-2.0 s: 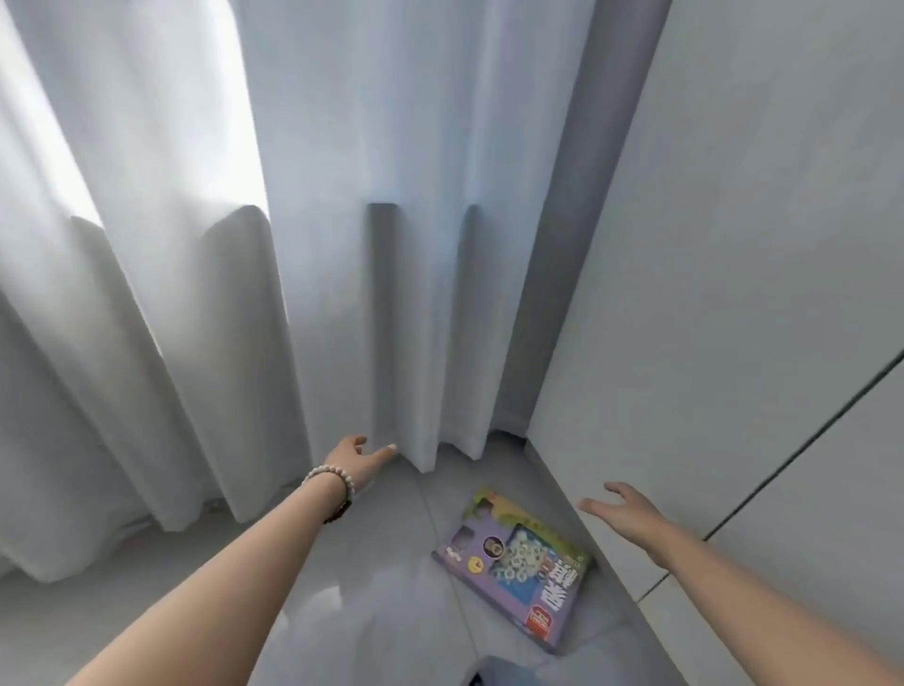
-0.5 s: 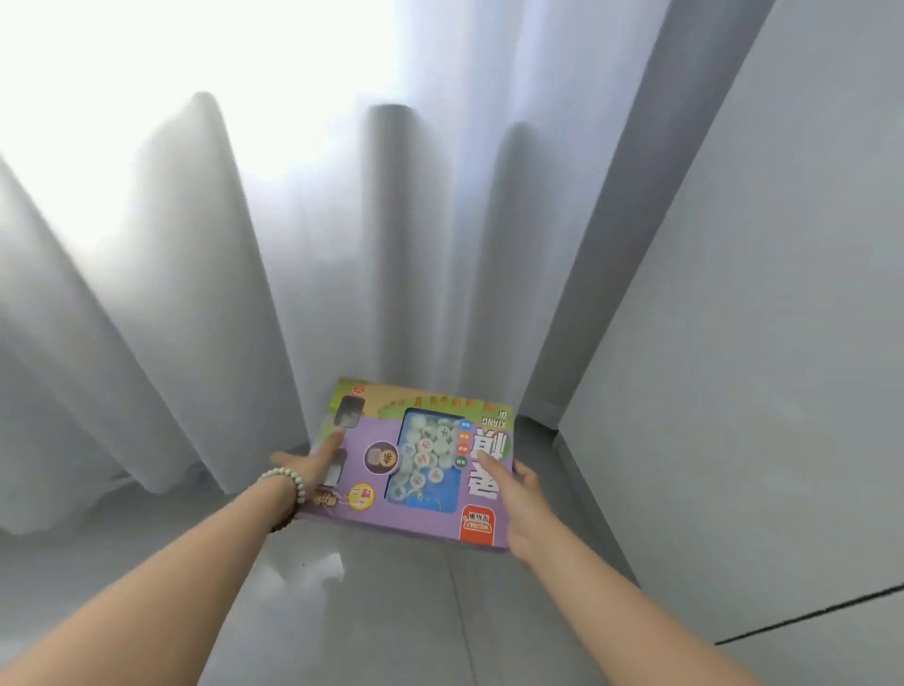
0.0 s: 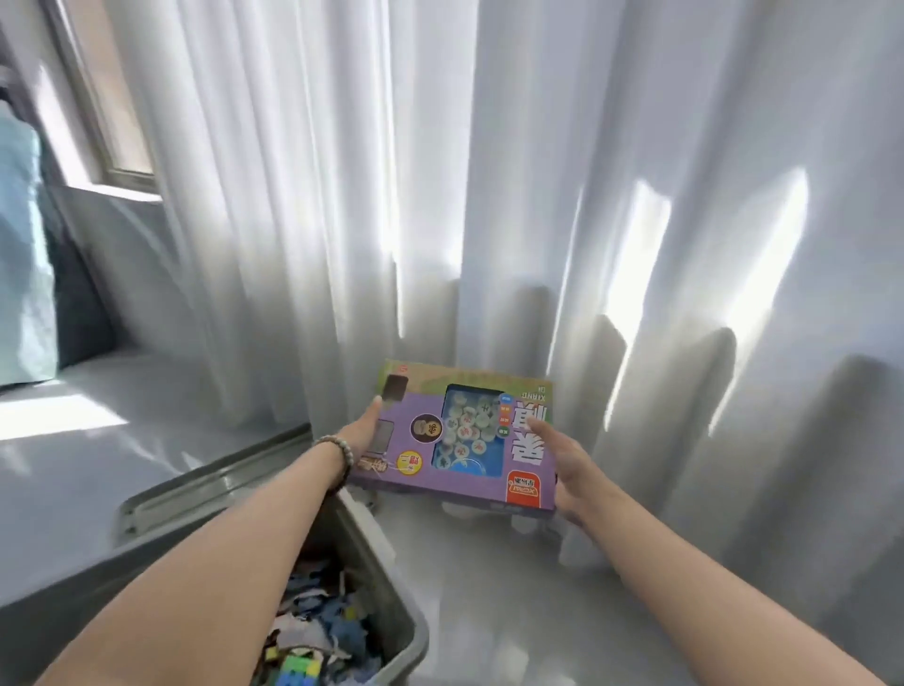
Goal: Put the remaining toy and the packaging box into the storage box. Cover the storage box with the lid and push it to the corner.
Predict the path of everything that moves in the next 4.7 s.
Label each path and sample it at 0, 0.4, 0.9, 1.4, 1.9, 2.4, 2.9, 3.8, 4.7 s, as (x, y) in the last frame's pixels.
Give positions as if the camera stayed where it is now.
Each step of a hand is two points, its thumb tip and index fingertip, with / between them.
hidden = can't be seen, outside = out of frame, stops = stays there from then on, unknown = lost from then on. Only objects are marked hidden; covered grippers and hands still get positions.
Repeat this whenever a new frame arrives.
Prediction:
purple and green chess game box: (455, 438) (272, 518) outside stops
gray-green plastic storage box: (282, 608) (282, 608) (203, 683) outside outside outside stops
gray-green ribbed plastic lid: (219, 484) (219, 484) (219, 484) (219, 484) (219, 484) (219, 484) (243, 468) (301, 500) (324, 473)
left hand: (383, 393)/(377, 433) (151, 523)/(158, 557) (175, 546)/(145, 569) (254, 522)/(216, 519) (264, 478)/(239, 471) (270, 479)/(253, 493) (270, 478)/(252, 496) (282, 490)/(255, 489) (359, 513)/(344, 500)
right hand: (514, 418)/(529, 429) (312, 479)/(323, 491) (347, 516)/(371, 523) (326, 522)/(304, 577) (363, 478)/(354, 502) (328, 504)/(334, 514) (316, 551)/(328, 563) (402, 571)/(405, 584) (410, 528)/(410, 532)

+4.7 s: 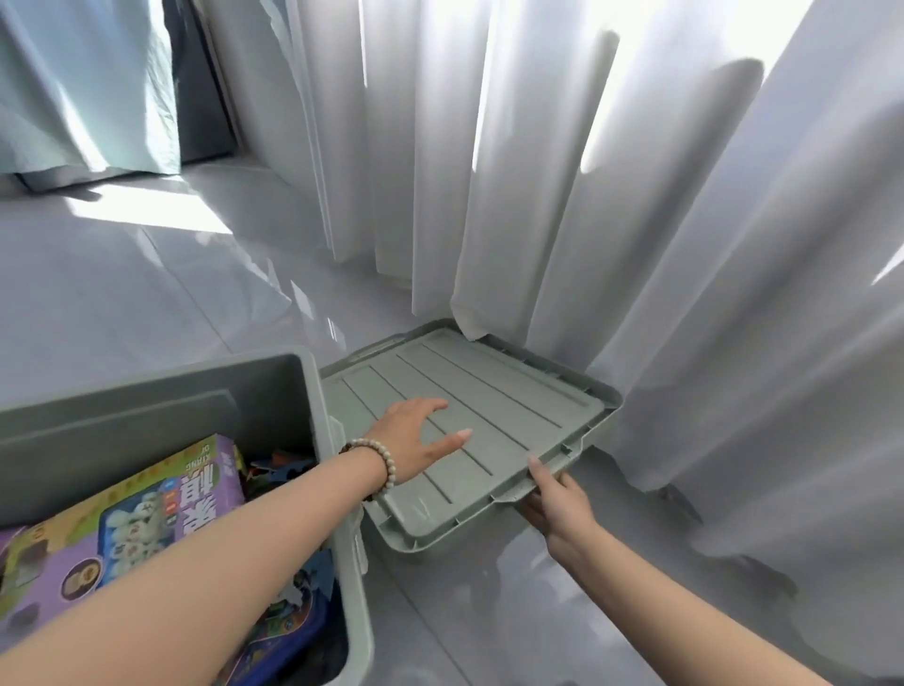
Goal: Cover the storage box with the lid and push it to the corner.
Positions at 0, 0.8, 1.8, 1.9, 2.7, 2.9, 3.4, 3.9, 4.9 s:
gray-green ribbed plastic lid: (459, 424) hidden hidden hidden outside outside outside outside outside
left hand: (469, 432)/(449, 402) (513, 454)/(479, 404) unknown
right hand: (526, 463)/(524, 467) (682, 357)/(607, 379) (421, 467)/(432, 460) (301, 521)/(353, 513) (252, 574)/(300, 543) (242, 592)/(291, 564) (361, 561)/(407, 525) (368, 591)/(453, 533) (430, 471)/(457, 473)

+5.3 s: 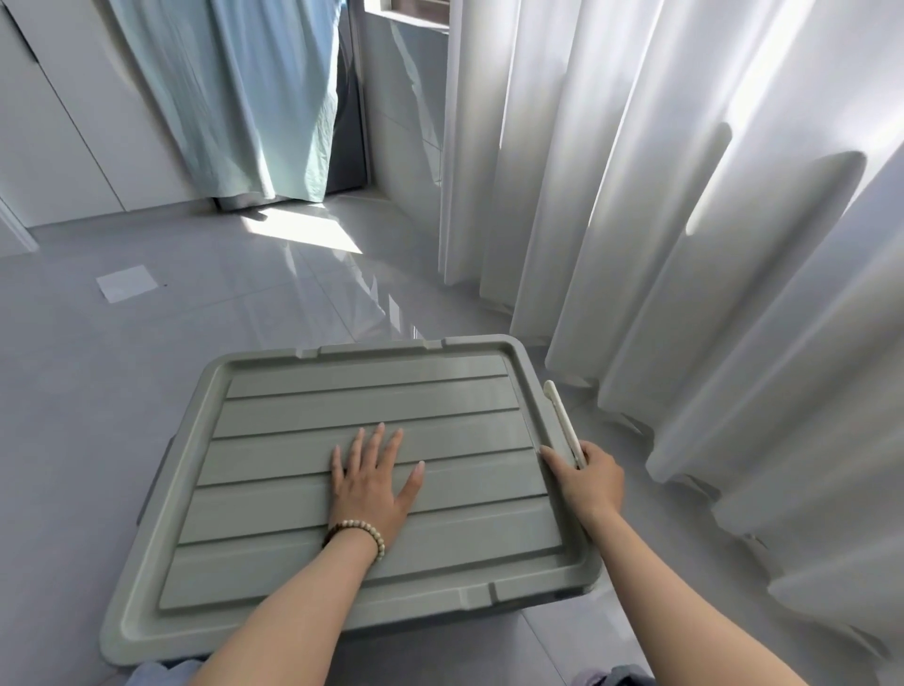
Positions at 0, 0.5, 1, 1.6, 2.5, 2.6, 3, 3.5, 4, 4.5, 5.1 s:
gray-green plastic storage box: (395, 625) (395, 625) (395, 625) (395, 625) (395, 625) (395, 625) (395, 625) (395, 625) (389, 629) (492, 628) outside
gray-green ribbed plastic lid: (363, 481) (361, 480) (371, 475) (381, 472) (368, 467) (371, 464) (372, 460) (367, 469) (373, 470) (523, 449) outside
left hand: (418, 465)/(395, 427) (425, 455)/(401, 430) (385, 458)/(377, 417) (173, 482)/(167, 522) (183, 505)/(166, 483) (184, 502)/(166, 480) (184, 499)/(168, 467) (201, 468)/(155, 473) (225, 450)/(156, 486) (359, 357)/(304, 402) outside/(737, 393)
right hand: (544, 445)/(559, 457) (533, 411)/(550, 417) (529, 410)/(551, 396) (187, 456)/(194, 427) (146, 451)/(213, 405) (133, 451)/(216, 397) (161, 442)/(220, 388) (397, 427)/(439, 383) (510, 433)/(542, 451) (747, 445)/(759, 499) unknown

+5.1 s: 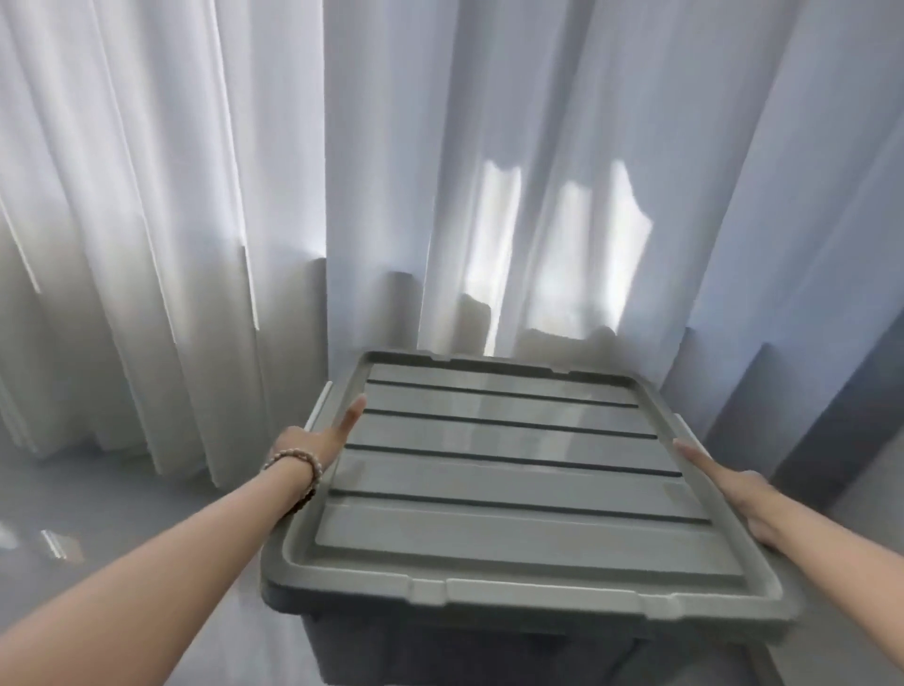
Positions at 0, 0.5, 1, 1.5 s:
gray-green plastic storage box: (516, 651) outside outside outside
gray-green ribbed plastic lid: (516, 474) (674, 554) (658, 584) (672, 587)
left hand: (359, 396)/(300, 448) (539, 456)/(490, 502) (541, 499)/(506, 540) (565, 507)/(513, 538)
right hand: (666, 441)/(690, 485) (851, 565)/(857, 616) (807, 592)/(819, 636) (760, 604)/(777, 582)

